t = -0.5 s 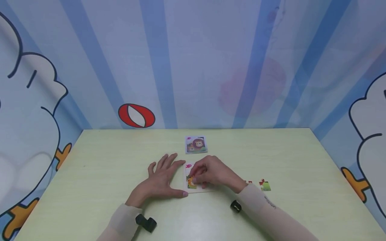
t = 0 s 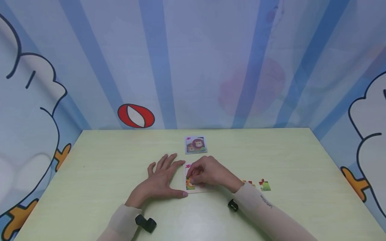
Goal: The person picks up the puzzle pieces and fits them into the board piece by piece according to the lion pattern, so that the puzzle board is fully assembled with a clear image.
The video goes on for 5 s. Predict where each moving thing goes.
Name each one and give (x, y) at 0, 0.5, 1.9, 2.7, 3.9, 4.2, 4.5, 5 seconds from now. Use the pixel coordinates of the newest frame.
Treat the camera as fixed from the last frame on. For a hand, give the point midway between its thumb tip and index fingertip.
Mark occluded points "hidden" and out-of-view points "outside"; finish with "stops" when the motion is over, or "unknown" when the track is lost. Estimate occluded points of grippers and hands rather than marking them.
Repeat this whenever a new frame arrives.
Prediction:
yellow, red and green puzzle piece: (249, 183) (249, 183) (249, 183) (249, 183) (247, 184) (247, 184) (244, 181) (233, 179)
right hand: (190, 176) (190, 176) (198, 170) (221, 163) (242, 179) (241, 179) (239, 177) (230, 171)

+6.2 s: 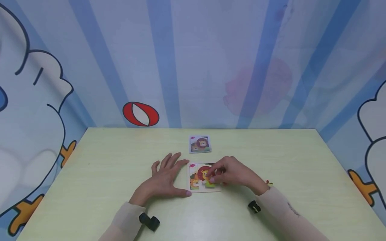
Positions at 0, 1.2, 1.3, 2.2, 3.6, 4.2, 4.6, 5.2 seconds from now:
right hand: (207, 175) (201, 177) (201, 177) (202, 178) (221, 169) (235, 172) (249, 174) (262, 178)

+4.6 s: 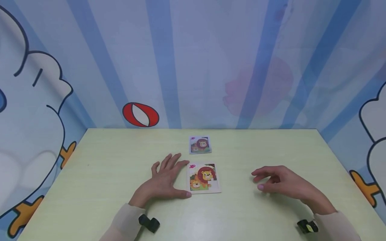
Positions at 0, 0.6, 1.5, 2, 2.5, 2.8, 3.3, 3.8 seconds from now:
green and red corner puzzle piece: hidden (270, 187) (272, 188) (270, 187) (260, 185) (251, 183) (236, 182) (228, 182)
right hand: (249, 175) (262, 178) (264, 182) (262, 181) (252, 175) (244, 174) (230, 175) (224, 175)

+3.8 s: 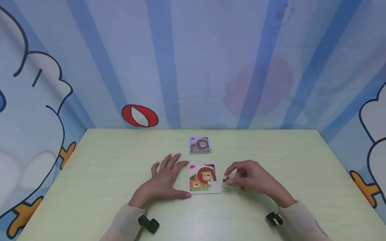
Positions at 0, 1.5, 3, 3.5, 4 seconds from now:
green and red corner puzzle piece: (228, 183) (215, 184) stops
right hand: (223, 176) (211, 176) stops

